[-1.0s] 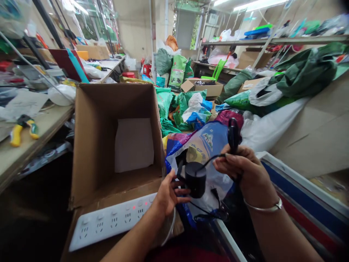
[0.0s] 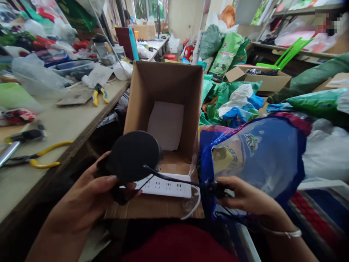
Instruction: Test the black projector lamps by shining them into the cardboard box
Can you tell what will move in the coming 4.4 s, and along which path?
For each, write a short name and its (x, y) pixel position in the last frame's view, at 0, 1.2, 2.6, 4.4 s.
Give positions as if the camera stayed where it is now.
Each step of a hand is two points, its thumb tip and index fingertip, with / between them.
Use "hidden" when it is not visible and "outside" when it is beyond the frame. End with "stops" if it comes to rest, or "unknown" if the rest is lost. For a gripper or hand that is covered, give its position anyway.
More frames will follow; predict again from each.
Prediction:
black projector lamp with cord: (135, 158) (151, 157) (163, 157) (185, 175)
right hand: (218, 201)/(213, 196) (178, 189)/(175, 189) (177, 184)/(177, 189) (195, 180)/(179, 180)

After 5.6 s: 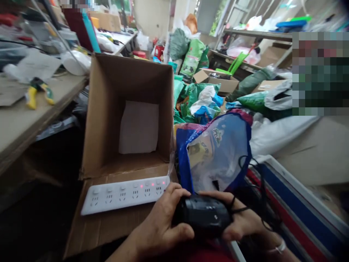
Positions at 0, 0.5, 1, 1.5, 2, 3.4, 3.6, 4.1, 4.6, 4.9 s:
black projector lamp with cord: hidden hidden hidden (199, 178) (184, 170) (102, 161) (90, 165) (108, 167) (110, 170) (111, 171)
left hand: (195, 240)/(190, 194) (187, 210)/(187, 192) (177, 203)/(179, 189) (198, 196)/(198, 200) (178, 181)/(173, 175) (32, 180)/(46, 187) (9, 183)/(28, 188) (57, 179)/(63, 192) (67, 178)/(73, 191) (71, 178)/(77, 189)

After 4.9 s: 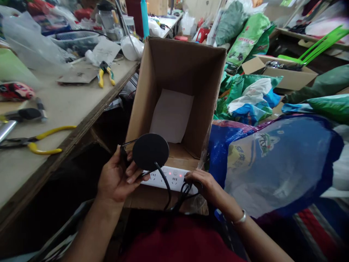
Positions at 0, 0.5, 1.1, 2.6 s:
black projector lamp with cord: (151, 152) (155, 154) (157, 148) (166, 151)
left hand: (122, 149)/(129, 161) (125, 150)/(132, 161) (128, 145)/(134, 156) (132, 145)/(143, 160)
right hand: (192, 179)/(186, 184) (194, 184)/(188, 181) (187, 190)/(183, 185) (190, 178)/(187, 180)

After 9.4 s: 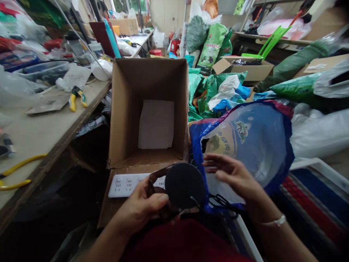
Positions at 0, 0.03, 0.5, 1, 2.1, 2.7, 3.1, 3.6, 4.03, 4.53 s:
black projector lamp with cord: (184, 187) (181, 186) (174, 177) (119, 156) (132, 158) (138, 161) (138, 162) (149, 162) (164, 170) (169, 180)
left hand: (170, 199)/(176, 174) (167, 198)/(173, 172) (162, 189)/(164, 184) (105, 176)/(111, 175) (116, 178)/(119, 171) (119, 180)/(124, 157) (119, 181)/(122, 158) (138, 181)/(137, 171) (160, 196)/(161, 173) (162, 200)/(155, 178)

